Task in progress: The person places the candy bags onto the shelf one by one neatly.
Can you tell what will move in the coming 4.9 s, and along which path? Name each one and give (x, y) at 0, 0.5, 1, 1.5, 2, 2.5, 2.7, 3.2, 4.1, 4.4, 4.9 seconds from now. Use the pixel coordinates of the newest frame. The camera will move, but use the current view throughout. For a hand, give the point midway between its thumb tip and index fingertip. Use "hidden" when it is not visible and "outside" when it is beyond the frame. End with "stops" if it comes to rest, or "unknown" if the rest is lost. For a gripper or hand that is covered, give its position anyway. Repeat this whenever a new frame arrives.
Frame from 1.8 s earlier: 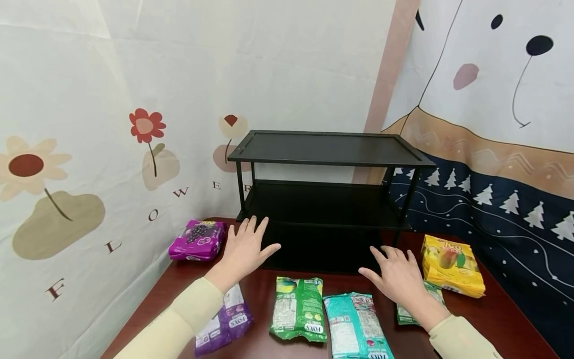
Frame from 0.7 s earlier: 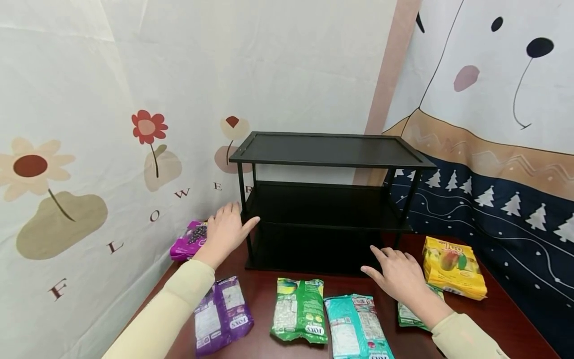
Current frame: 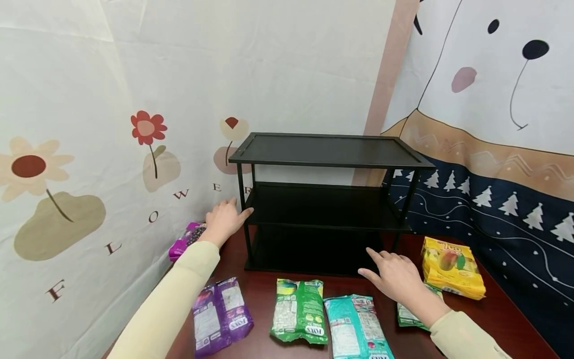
teal Fox's mint candy bag: (356, 329) (356, 329) (356, 329) (356, 329) (352, 327) (353, 318) (353, 317) (352, 314) (353, 300) (360, 305) (362, 304)
right hand: (358, 263) (351, 275) (346, 299) (345, 337) (345, 356) (342, 341) (340, 342) (340, 337) (353, 298) (357, 292) (347, 277)

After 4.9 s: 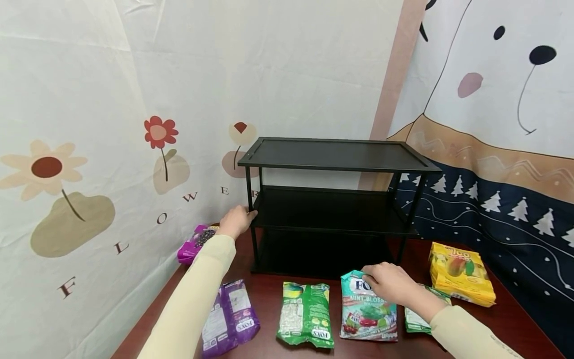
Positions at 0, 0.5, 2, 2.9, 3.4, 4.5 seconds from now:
teal Fox's mint candy bag: (369, 307) (366, 316) (365, 322) (367, 312) (368, 302) (359, 268)
right hand: (353, 280) (348, 284) (373, 324) (376, 307) (376, 298) (371, 266)

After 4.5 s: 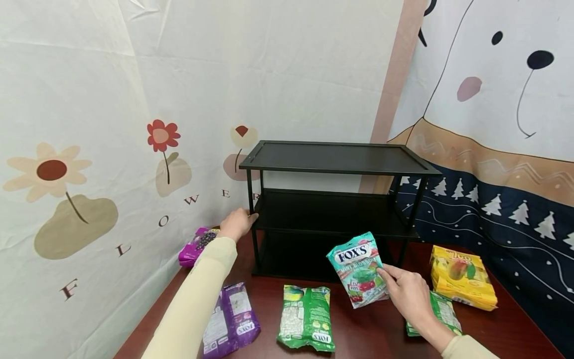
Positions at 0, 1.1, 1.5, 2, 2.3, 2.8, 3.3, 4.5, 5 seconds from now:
teal Fox's mint candy bag: (360, 270) (364, 224) (371, 204) (376, 185) (383, 172) (392, 154) (390, 151) (386, 159) (384, 157)
right hand: (371, 268) (379, 224) (387, 204) (393, 184) (400, 169) (408, 149) (405, 141) (383, 170) (380, 171)

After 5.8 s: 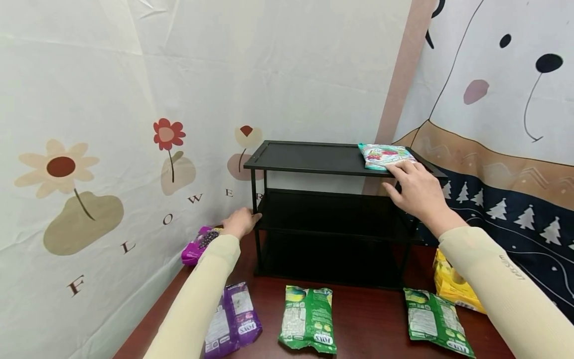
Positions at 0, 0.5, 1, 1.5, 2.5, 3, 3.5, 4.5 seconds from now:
right hand: (379, 176) (381, 177) (381, 178) (381, 182) (388, 190) (398, 197) (409, 204) (412, 223)

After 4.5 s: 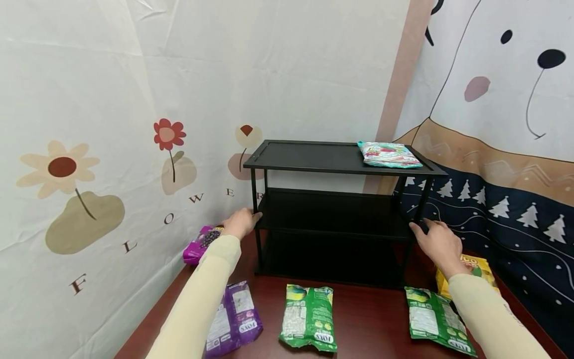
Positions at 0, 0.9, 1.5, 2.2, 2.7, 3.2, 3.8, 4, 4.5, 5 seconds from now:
purple Fox's berries candy bag: (233, 319) (233, 319) (233, 319) (233, 319) (233, 319) (232, 316) (224, 304) (221, 297) (213, 284) (209, 277)
left hand: (249, 214) (247, 212) (240, 220) (216, 268) (202, 305) (203, 299) (200, 280) (199, 272) (198, 256) (206, 255)

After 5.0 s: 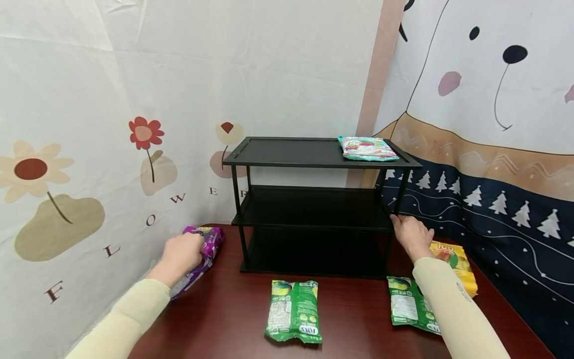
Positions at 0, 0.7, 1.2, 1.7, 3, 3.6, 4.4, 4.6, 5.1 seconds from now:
purple Fox's berries candy bag: (190, 277) (205, 301) (206, 304) (210, 304) (207, 307) (207, 304) (216, 297) (216, 296) (231, 281)
left hand: (188, 256) (202, 275) (200, 292) (210, 288) (187, 291) (188, 303) (198, 286) (202, 282) (216, 271)

